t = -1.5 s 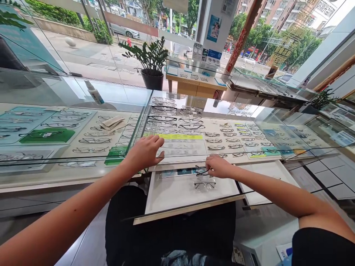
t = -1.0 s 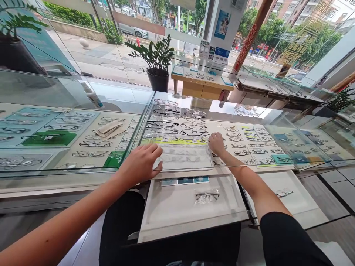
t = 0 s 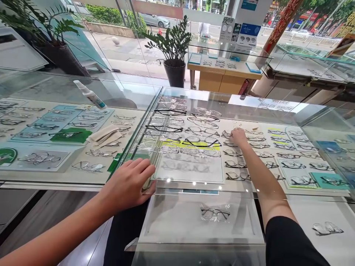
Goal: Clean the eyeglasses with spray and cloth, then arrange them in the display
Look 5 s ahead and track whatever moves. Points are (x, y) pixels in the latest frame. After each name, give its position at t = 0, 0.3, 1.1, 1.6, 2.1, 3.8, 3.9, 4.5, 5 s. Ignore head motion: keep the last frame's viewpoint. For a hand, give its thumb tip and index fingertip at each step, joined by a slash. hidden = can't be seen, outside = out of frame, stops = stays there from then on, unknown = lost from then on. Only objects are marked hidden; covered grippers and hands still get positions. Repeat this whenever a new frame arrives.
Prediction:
left hand: (152, 177)/(149, 180) (152, 178)/(149, 180) (152, 178)/(149, 180) (152, 178)/(149, 180) (152, 178)/(149, 181) (159, 173)/(157, 172) (160, 172)/(159, 171) (169, 186)/(164, 176) (204, 149)/(203, 142)
right hand: (232, 137)/(231, 137) (233, 136)/(231, 135) (233, 135)/(232, 135) (233, 135)/(232, 137) (231, 133)/(229, 132) (187, 153)/(187, 145) (185, 160)/(184, 159) (268, 138)/(267, 133) (278, 143)/(290, 140)

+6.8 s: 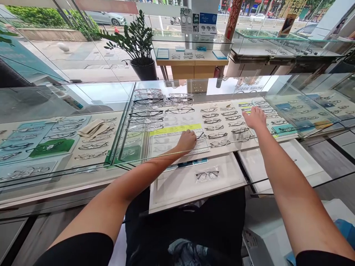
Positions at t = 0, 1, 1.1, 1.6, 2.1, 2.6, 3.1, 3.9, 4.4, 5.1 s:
thin metal-framed eyeglasses: (180, 110) (180, 110) (180, 110) (180, 110) (180, 110) (180, 110) (188, 120) (211, 147) (211, 170) (195, 133)
left hand: (195, 140)/(196, 143) (197, 149)/(196, 150) (197, 150)/(196, 150) (197, 145)/(197, 141) (197, 144)/(196, 142) (206, 181)/(200, 184) unknown

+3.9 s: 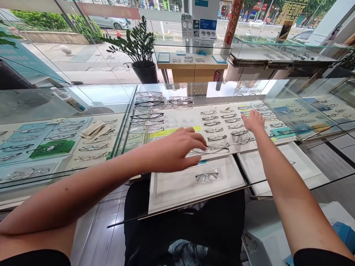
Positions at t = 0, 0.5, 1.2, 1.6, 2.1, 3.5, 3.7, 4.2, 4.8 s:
thin metal-framed eyeglasses: (211, 149) (211, 172) (195, 136) stops
round wire-framed eyeglasses: (180, 103) (180, 103) (180, 103) (180, 103) (180, 103) (183, 105) (183, 107) (189, 122) (207, 171)
left hand: (201, 156)/(205, 155) (208, 181)/(210, 174) (200, 141)/(195, 139) (200, 142)/(196, 141) (208, 163)/(206, 157) (180, 110)/(178, 109) (180, 111)/(178, 110) (183, 124)/(181, 126) (201, 172)/(200, 176)

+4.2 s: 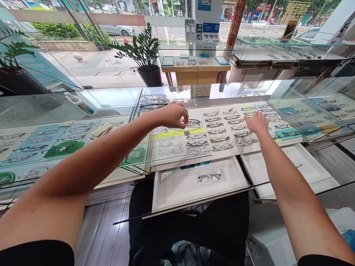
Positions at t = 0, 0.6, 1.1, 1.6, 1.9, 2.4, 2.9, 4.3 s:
round wire-framed eyeglasses: (191, 123) (209, 173) (186, 122) (193, 119) (196, 124) (196, 125) (194, 121) (194, 123)
left hand: (186, 126)/(184, 127) (204, 173)/(203, 177) (183, 128)/(184, 130) (191, 122)/(193, 125) (194, 128)/(195, 131) (194, 130)/(194, 132) (193, 125)/(193, 128) (192, 126)/(192, 127)

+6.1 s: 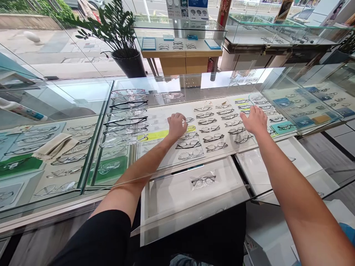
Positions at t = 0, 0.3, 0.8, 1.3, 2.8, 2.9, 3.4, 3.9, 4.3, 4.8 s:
pale thin-rimmed eyeglasses: (171, 96) (171, 96) (171, 96) (172, 97) (200, 174) (193, 158) (182, 125) (183, 110) stops
left hand: (185, 123)/(187, 124) (202, 154)/(195, 161) (205, 188)/(174, 188) (169, 104)/(171, 103) (193, 186)/(200, 174) (190, 171)/(196, 159) (187, 132)/(188, 124) (184, 111)/(185, 112) (182, 115)/(185, 117) (184, 117)/(185, 119)

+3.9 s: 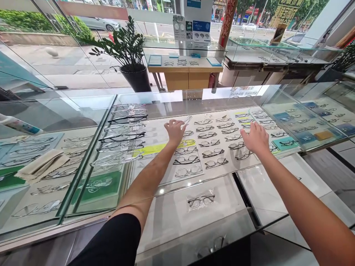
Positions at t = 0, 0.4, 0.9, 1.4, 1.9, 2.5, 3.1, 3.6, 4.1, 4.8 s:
clear-framed eyeglasses: (114, 161) (114, 161) (114, 161) (114, 161) (114, 161) (114, 161) (120, 162) outside (137, 222) (143, 184)
left hand: (185, 125)/(186, 125) (183, 128)/(186, 130) (185, 130)/(186, 132) (193, 137)/(195, 141) (175, 244)/(147, 250) outside (2, 170)/outside (1, 170)/outside outside outside
right hand: (242, 129)/(251, 123) (243, 129)/(252, 124) (244, 129)/(252, 123) (243, 129)/(252, 123) (243, 128)/(250, 124) (158, 147)/(163, 143) (136, 154)/(139, 154) (101, 228)/(107, 228) (158, 210)/(157, 212) (157, 183)/(156, 184)

